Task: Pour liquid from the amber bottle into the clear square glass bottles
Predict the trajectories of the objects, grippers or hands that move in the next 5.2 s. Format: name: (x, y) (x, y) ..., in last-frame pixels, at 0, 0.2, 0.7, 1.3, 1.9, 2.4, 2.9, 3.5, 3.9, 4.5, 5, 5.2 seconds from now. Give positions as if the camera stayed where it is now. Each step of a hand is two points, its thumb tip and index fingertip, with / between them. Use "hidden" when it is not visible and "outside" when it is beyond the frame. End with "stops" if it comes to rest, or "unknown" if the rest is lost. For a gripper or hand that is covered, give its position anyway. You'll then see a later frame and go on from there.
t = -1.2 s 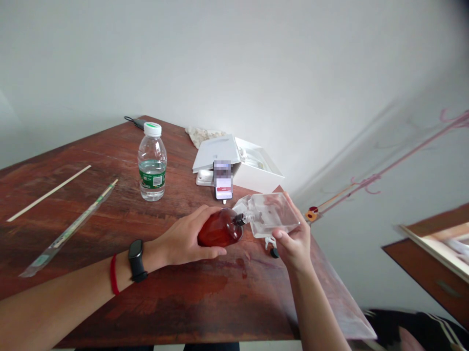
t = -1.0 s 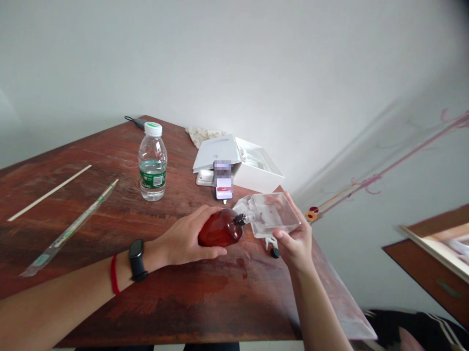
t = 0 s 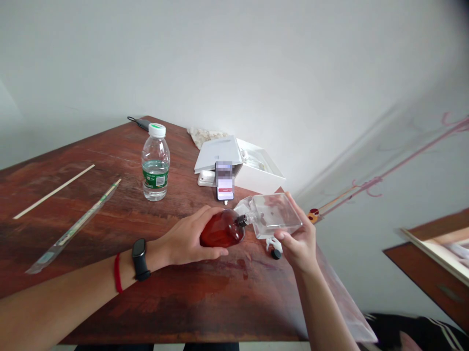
clear square glass bottle: (276, 215) (276, 216) (275, 215) (274, 214) (271, 212) (269, 211) (267, 210) (265, 211) (264, 209) (262, 208) stops
right hand: (273, 229)/(282, 197) (273, 229)/(282, 196) (272, 229)/(283, 194) (271, 228)/(283, 193) (268, 229)/(281, 190) (266, 227)/(277, 189) (264, 227)/(276, 187) (263, 229)/(275, 185) (263, 230)/(273, 184) (262, 230)/(271, 178) (261, 231)/(265, 178) (261, 231)/(265, 177)

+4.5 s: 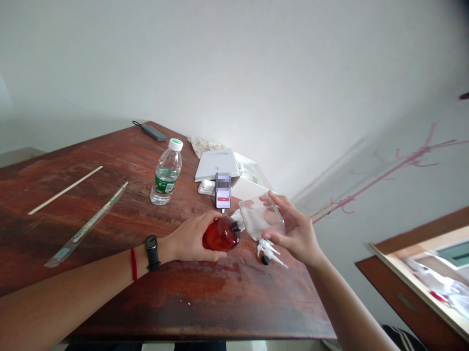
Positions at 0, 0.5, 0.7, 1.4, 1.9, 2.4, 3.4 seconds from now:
left hand: (224, 258)/(225, 223) (222, 259)/(225, 223) (222, 260)/(225, 222) (224, 263)/(225, 223) (225, 263)/(226, 224) (224, 261)/(227, 223) (227, 249)/(222, 215)
right hand: (260, 235)/(269, 193) (260, 236)/(265, 193) (260, 236)/(265, 192) (260, 240)/(261, 191) (262, 240)/(263, 191) (266, 232)/(269, 199) (276, 219)/(256, 210)

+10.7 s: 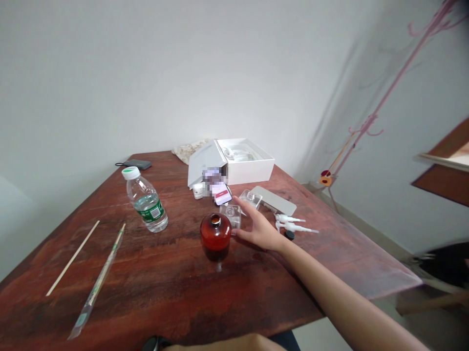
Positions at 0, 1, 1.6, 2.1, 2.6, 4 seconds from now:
amber round bottle: (215, 238) (215, 238) (215, 238) (215, 238) (215, 238) (220, 247)
right hand: (231, 233)/(232, 199) (236, 220)/(233, 200) (242, 210)/(247, 214) (252, 203)/(247, 221) (241, 221)/(238, 219) (212, 271)/(216, 234)

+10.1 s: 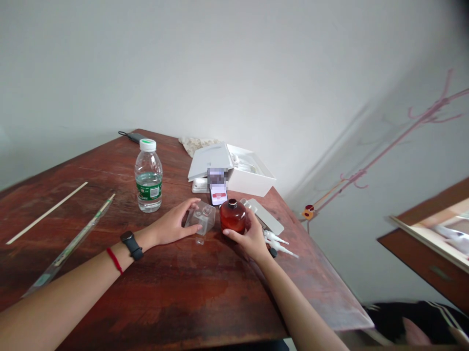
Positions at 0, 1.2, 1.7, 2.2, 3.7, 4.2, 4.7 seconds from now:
amber round bottle: (233, 217) (233, 216) (235, 217) (236, 220) (235, 217) (254, 247) (268, 270)
clear square glass bottle: (200, 217) (201, 217) (201, 216) (201, 217) (204, 218) (206, 225) (209, 232)
left hand: (201, 226)/(201, 202) (200, 226)/(202, 202) (200, 226)/(201, 202) (200, 226)/(201, 202) (201, 228)/(202, 204) (207, 229)/(211, 207) (210, 240)/(221, 215)
right hand: (223, 231)/(235, 205) (222, 231)/(236, 206) (224, 228)/(237, 204) (232, 223)/(248, 196) (225, 227)/(242, 202) (243, 252)/(257, 226) (254, 280)/(271, 248)

